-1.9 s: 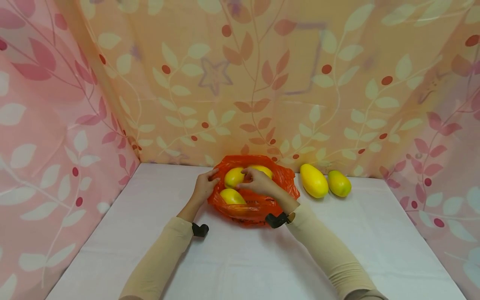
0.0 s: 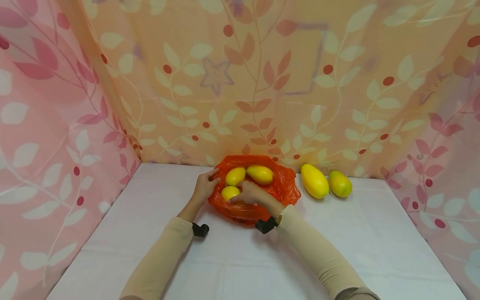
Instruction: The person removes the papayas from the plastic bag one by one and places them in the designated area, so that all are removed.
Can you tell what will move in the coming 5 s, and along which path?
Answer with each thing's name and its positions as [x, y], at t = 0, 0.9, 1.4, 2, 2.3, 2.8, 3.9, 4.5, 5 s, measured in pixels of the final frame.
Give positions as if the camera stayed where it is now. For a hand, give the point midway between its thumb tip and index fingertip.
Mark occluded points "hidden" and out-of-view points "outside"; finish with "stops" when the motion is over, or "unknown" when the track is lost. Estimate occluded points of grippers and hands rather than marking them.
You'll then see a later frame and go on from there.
yellow papaya: [233, 197] [241, 191] [245, 188] [251, 183] [253, 181] [257, 172] [283, 160] [302, 160] [312, 160]
right hand: [229, 197] [237, 186] [239, 184] [245, 178] [247, 176] [251, 167] [279, 154] [297, 154] [310, 152]

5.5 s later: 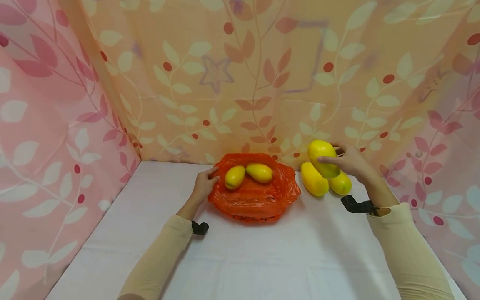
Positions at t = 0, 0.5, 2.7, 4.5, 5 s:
yellow papaya: [324, 158] [341, 157] hidden [362, 189] [361, 189]
right hand: [323, 151] [341, 149] unknown

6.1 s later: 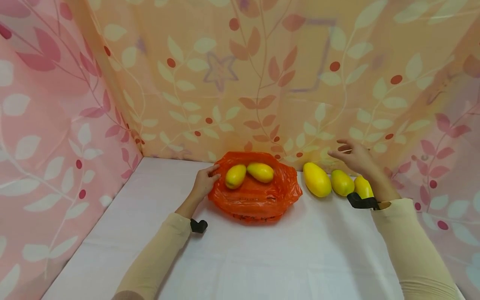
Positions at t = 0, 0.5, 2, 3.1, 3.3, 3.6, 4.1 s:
right hand: [333, 146] [305, 145] [259, 161] [255, 170] [255, 170] [256, 172] [253, 168]

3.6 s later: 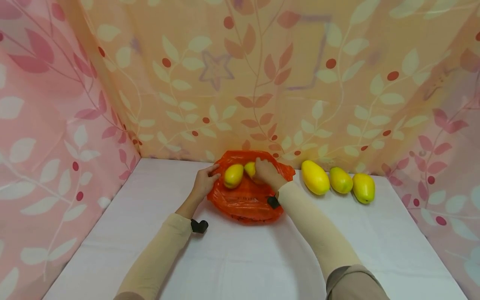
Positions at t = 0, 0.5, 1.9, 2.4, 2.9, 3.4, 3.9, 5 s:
yellow papaya: [255, 171] [253, 169] [265, 153] [270, 151] [278, 150] [285, 150] [288, 150] [306, 154]
right hand: [254, 171] [252, 168] [265, 152] [270, 149] [278, 149] [286, 150] [290, 148] [308, 151]

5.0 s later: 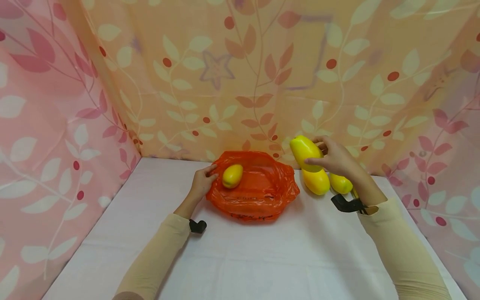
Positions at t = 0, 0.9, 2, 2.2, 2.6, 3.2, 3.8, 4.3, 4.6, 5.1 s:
yellow papaya: [306, 154] [316, 162] [322, 178] [323, 183] [325, 189] [326, 198] [327, 205] [327, 211] stops
right hand: [309, 151] [318, 159] [323, 176] [323, 180] [325, 186] [326, 195] [328, 203] [327, 209] stops

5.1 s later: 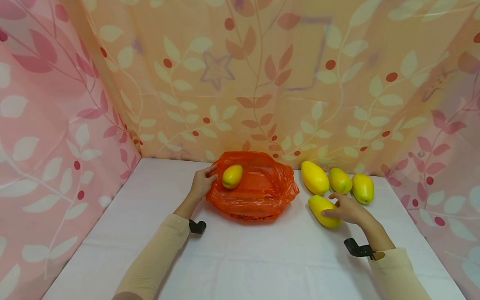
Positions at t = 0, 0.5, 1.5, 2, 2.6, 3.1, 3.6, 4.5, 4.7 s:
right hand: [326, 207] [324, 208] [314, 180] [287, 165] [255, 161] [246, 163] [239, 169] [231, 172] [231, 174]

